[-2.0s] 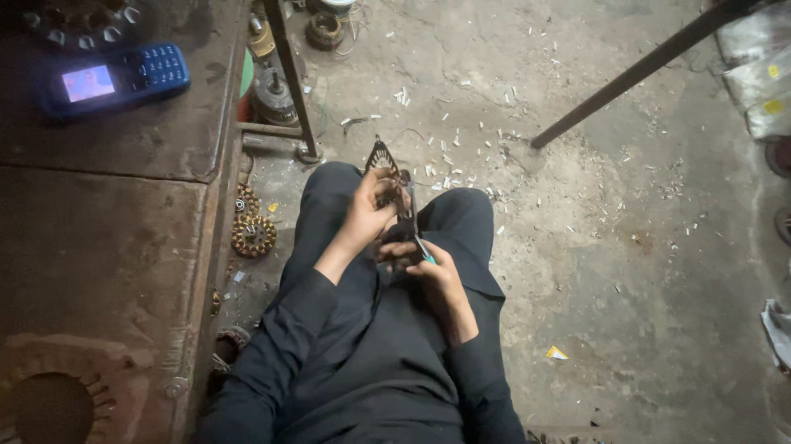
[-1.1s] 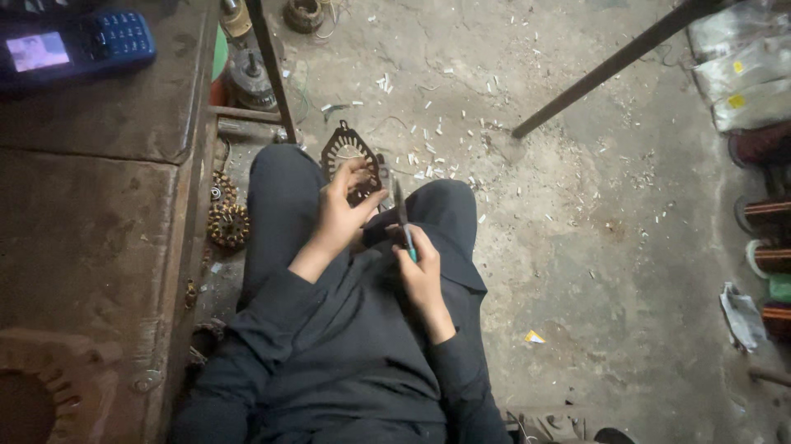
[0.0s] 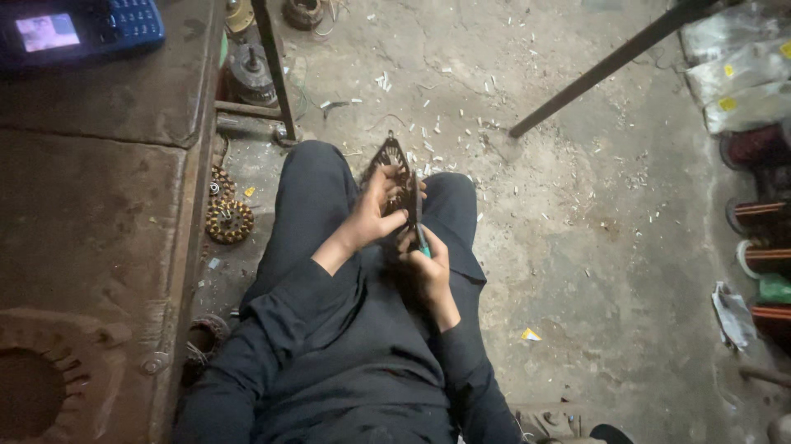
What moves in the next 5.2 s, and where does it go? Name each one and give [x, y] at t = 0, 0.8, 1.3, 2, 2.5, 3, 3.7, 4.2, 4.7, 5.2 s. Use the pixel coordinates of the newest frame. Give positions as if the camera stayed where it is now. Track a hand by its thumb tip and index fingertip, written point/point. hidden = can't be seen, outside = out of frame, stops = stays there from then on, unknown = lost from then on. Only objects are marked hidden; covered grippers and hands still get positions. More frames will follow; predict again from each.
thin rusty slotted stator plate: [391, 175] [370, 153] [361, 152] [361, 163] [332, 145] [334, 150] [330, 155] [330, 156] [325, 151] [335, 166]
needle-nose pliers with green grip: [418, 217] [416, 203] [397, 197] [393, 206] [392, 192] [397, 192] [387, 202] [378, 206] [374, 205] [356, 217]
left hand: [407, 212]/[409, 171] [394, 189]/[387, 145] [380, 192]/[379, 148] [384, 198]/[380, 163] [361, 178]/[350, 148] [357, 182]/[350, 150] [347, 189]/[350, 156] [341, 194]/[350, 159] [346, 187]/[345, 152] [358, 204]/[365, 152]
right hand: [406, 257]/[403, 246] [396, 237]/[393, 212] [389, 242]/[382, 225] [386, 241]/[385, 234] [392, 236]/[400, 205] [397, 236]/[406, 203] [388, 240]/[393, 207] [376, 249]/[383, 221] [377, 243]/[381, 211] [366, 260]/[357, 255]

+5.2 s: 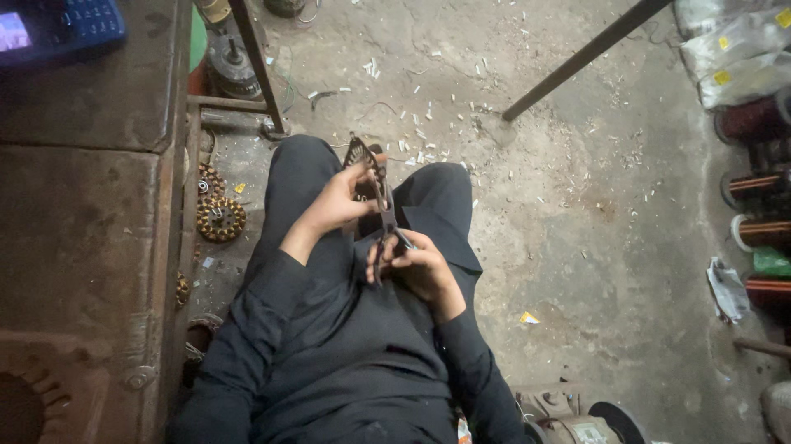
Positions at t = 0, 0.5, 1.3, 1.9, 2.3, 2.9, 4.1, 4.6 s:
needle-nose pliers with green grip: [388, 220] [389, 210] [388, 204] [380, 217] [385, 207] [388, 206] [370, 215] [379, 212]
left hand: [387, 205]/[390, 154] [380, 207]/[384, 148] [384, 205]/[388, 147] [385, 203]/[385, 156] [372, 203]/[383, 147] [381, 204]/[385, 150] [376, 211]/[380, 152] [370, 210]/[378, 156]
right hand: [400, 261]/[391, 256] [400, 254]/[397, 249] [397, 253]/[391, 248] [386, 252]/[384, 234] [387, 254]/[375, 245] [392, 254]/[385, 250] [377, 257]/[359, 233] [380, 249]/[381, 245]

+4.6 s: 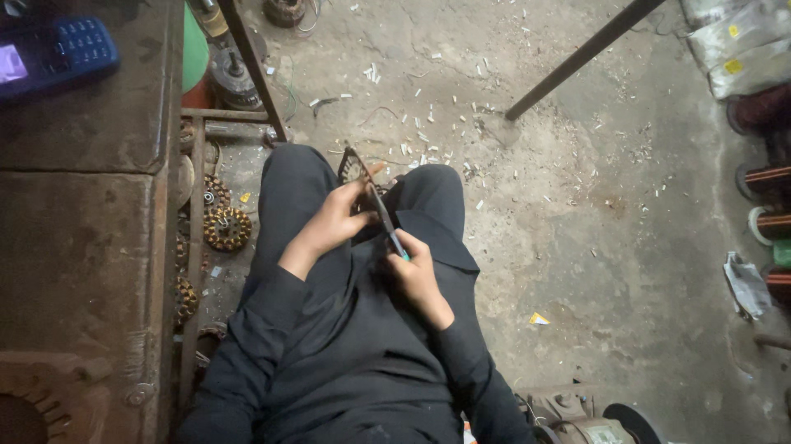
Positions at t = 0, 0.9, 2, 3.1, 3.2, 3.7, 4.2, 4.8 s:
thin rusty slotted stator plate: [356, 179] [353, 181] [348, 176] [335, 171] [336, 171] [330, 174] [318, 166] [343, 187]
left hand: [376, 219]/[382, 165] [378, 215]/[377, 161] [378, 210]/[374, 160] [354, 204]/[358, 174] [353, 204]/[357, 174] [343, 204]/[353, 176] [355, 200]/[342, 149] [364, 220]/[374, 160]
right hand: [388, 256]/[388, 253] [391, 250]/[393, 237] [396, 248]/[403, 225] [396, 251]/[404, 223] [396, 251]/[405, 225] [390, 259]/[392, 233] [385, 253]/[384, 226] [370, 242]/[374, 243]

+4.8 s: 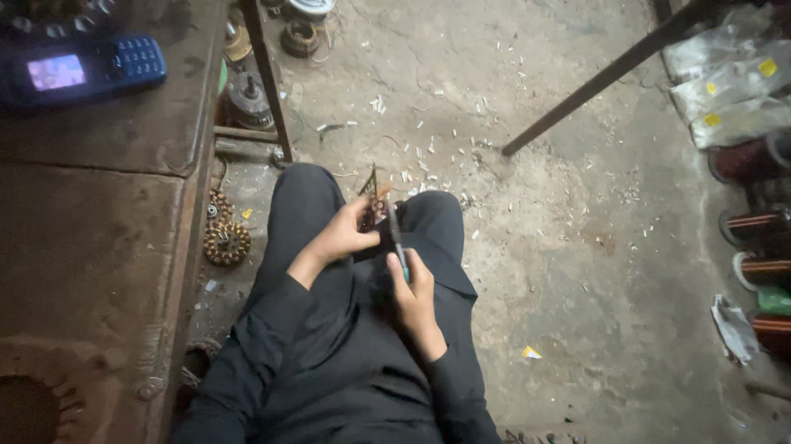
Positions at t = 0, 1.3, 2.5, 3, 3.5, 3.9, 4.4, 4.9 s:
thin rusty slotted stator plate: [371, 201] [232, 342] outside outside outside outside [183, 439] [192, 431]
needle-nose pliers with green grip: [395, 234] [288, 291] outside outside outside outside [194, 393] [269, 375]
left hand: [388, 234]/[402, 178] [204, 368]/[211, 354] outside outside outside outside outside outside/[190, 440]
right hand: [392, 255]/[395, 257] [290, 319]/[293, 287] outside outside outside outside [217, 415]/[213, 391] [237, 397]/[238, 376]

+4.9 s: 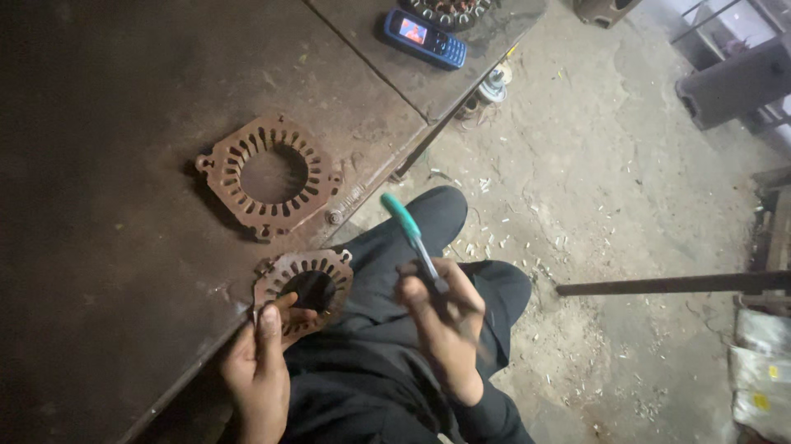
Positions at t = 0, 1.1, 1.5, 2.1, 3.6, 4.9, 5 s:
thin rusty slotted stator plate: [307, 292] [300, 286] [300, 286] [322, 298] [459, 213] [450, 249] [451, 252]
needle-nose pliers with green grip: [439, 284] [360, 335] [355, 356] [421, 344] [521, 203] [513, 235] [522, 236]
left hand: [272, 313]/[294, 300] [265, 308]/[292, 295] [266, 309]/[290, 295] [307, 320]/[313, 305] [443, 204]/[432, 212] [429, 230]/[426, 246] [431, 228]/[426, 249]
right hand: [407, 281]/[405, 269] [343, 331]/[339, 315] [331, 327]/[336, 314] [387, 349]/[405, 345] [541, 227]/[542, 182] [545, 261]/[535, 205] [555, 252]/[550, 200]

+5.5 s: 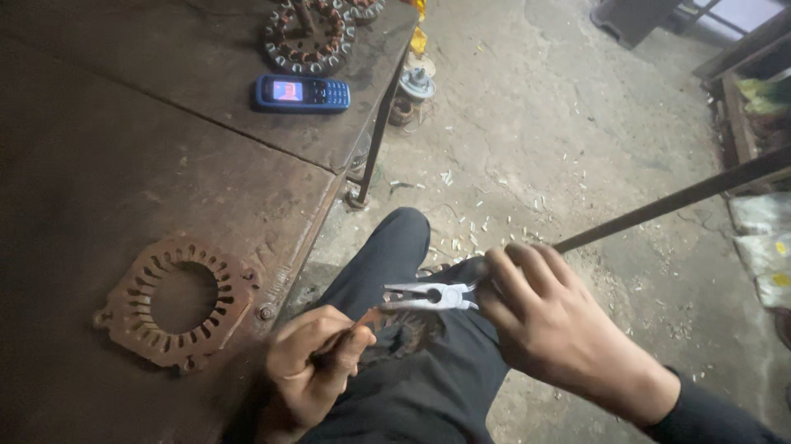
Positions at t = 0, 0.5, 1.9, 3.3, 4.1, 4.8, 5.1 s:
thin rusty slotted stator plate: [393, 334] [402, 315] [506, 259] [463, 245] [448, 206] [428, 134] [430, 146]
needle-nose pliers with green grip: [450, 296] [450, 320] [568, 274] [521, 274] [502, 235] [477, 124] [474, 148]
left hand: [364, 335]/[357, 343] [356, 250]/[357, 290] [488, 184]/[456, 214] [427, 180]/[419, 210] [411, 144]/[410, 173] [388, 85]/[393, 116] [392, 97]/[395, 130]
right hand: [509, 317]/[486, 282] [504, 368]/[495, 354] [601, 312]/[596, 255] [569, 306]/[552, 252] [537, 254]/[535, 240] [508, 144]/[488, 104] [504, 170]/[494, 147]

